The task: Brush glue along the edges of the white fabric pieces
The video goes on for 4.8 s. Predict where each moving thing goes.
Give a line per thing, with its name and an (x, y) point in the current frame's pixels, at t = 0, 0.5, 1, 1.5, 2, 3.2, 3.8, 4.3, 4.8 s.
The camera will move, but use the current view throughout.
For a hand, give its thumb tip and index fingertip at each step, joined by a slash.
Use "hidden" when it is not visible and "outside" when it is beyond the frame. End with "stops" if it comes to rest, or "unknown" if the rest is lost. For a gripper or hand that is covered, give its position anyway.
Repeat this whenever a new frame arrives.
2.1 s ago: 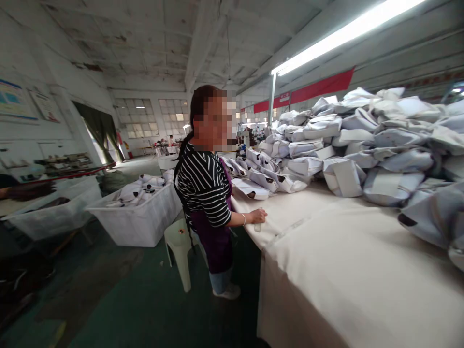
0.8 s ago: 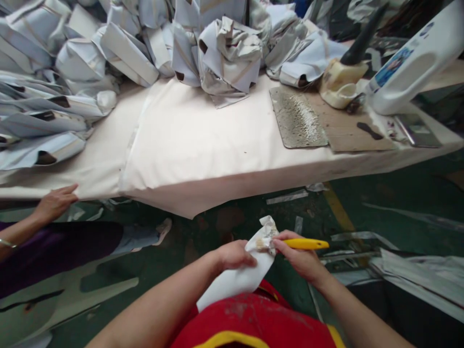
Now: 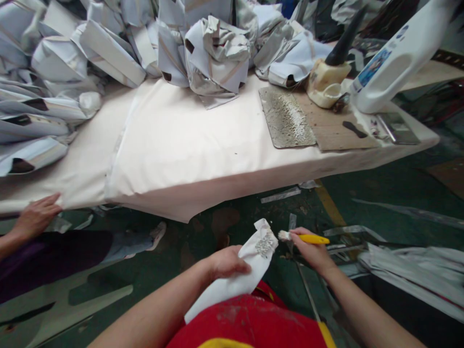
yellow-handled glue brush: (303, 238) (298, 244) (309, 237) (289, 239) (293, 238) (293, 235) (310, 231) (297, 235) (310, 229)
glue-stained white scrap strip: (236, 273) (241, 270) (245, 267) (248, 264) (244, 265) hidden (245, 266) (247, 267) (251, 272)
right hand: (286, 235)/(284, 238) (285, 236)/(282, 236) (291, 232)/(290, 231) (273, 244)/(274, 242) (276, 238)/(277, 238) (280, 232)/(284, 240) (312, 216)/(307, 231) (283, 229)/(287, 237) (295, 224)/(299, 234)

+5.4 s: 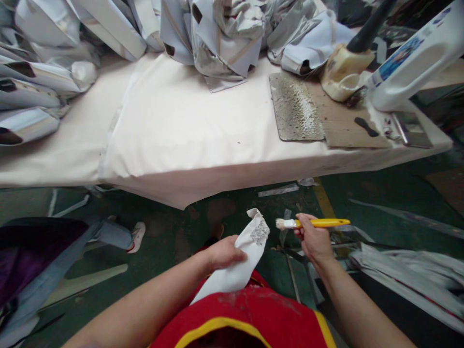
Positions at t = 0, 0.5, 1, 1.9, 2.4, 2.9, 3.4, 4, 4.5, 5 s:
yellow-handled glue brush: (312, 223) (305, 224) (288, 229) (328, 231) (356, 197) (384, 163) (393, 88) (445, 62) (437, 65) (416, 71)
glue-stained white scrap strip: (236, 261) (237, 257) (238, 253) (252, 247) (309, 188) (360, 135) (381, 74) (393, 90) stops
right hand: (301, 214)/(299, 218) (283, 221)/(287, 226) (280, 222)/(284, 229) (316, 221)/(312, 224) unknown

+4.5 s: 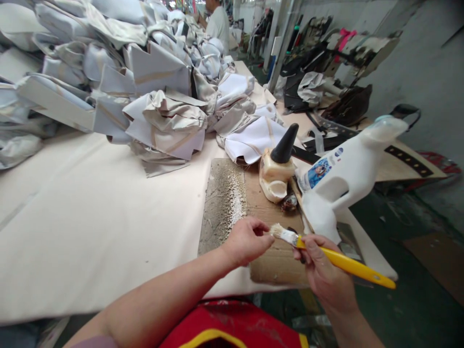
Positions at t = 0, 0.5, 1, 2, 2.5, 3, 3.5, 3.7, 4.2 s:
yellow-handled glue brush: (330, 255) (313, 249) (303, 230) (308, 227) (296, 230) (289, 220) (243, 209) (232, 211) (217, 230)
left hand: (272, 239)/(270, 234) (250, 230)/(254, 233) (259, 227)/(261, 229) (254, 227)/(257, 227) (254, 231)/(255, 231) (209, 220)/(210, 232) outside outside (211, 267)/(200, 260)
right hand: (306, 240)/(300, 243) (300, 235)/(296, 238) (295, 221)/(301, 230) (293, 218)/(300, 231) (283, 219)/(290, 236) (291, 209)/(284, 216) (246, 197)/(243, 206) (232, 200)/(234, 209) (206, 221)/(209, 233)

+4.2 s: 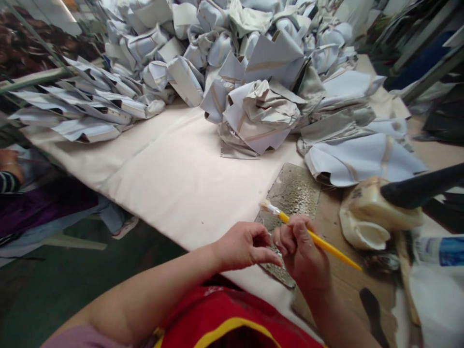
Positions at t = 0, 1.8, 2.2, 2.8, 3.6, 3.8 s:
yellow-handled glue brush: (309, 234) (369, 92) (280, 225) (281, 248) (424, 244) (418, 250)
white fabric piece with beige stripes and grey lining: (355, 155) (351, 110) (243, 174) (244, 195) (253, 187) (253, 187)
right hand: (299, 219)/(294, 231) (366, 97)/(368, 92) (271, 226)/(267, 206) (280, 244)/(279, 234) (396, 227)/(387, 235) (408, 234)/(397, 243)

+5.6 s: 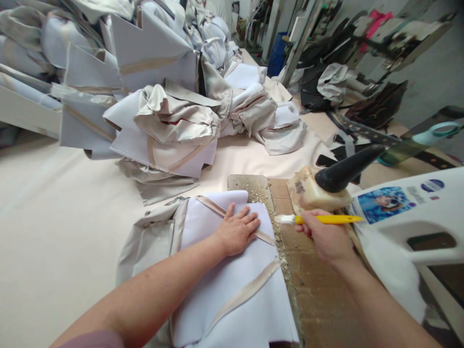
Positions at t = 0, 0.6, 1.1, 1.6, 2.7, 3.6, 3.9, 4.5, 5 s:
yellow-handled glue brush: hidden (285, 203) (295, 232) (307, 242) outside outside outside outside (276, 198)
white fabric piece with beige stripes and grey lining: (210, 276) (210, 276) (210, 276) (210, 276) (210, 276) (210, 276) (212, 290) (211, 280) (217, 271)
left hand: (258, 235)/(262, 222) (255, 234)/(255, 230) (250, 243)/(254, 238) (251, 247)/(252, 244) (271, 332)/(269, 290) outside/(234, 325) outside/(222, 345) (223, 204)/(220, 197) (251, 250)/(255, 228)

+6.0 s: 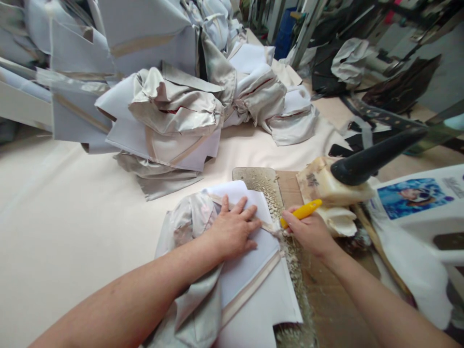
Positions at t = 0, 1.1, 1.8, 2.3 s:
yellow-handled glue brush: (296, 217) (312, 264) (336, 346) (332, 336)
right hand: (283, 210)/(285, 221) (297, 253)/(300, 270) (315, 329)/(313, 345) (309, 315)/(309, 333)

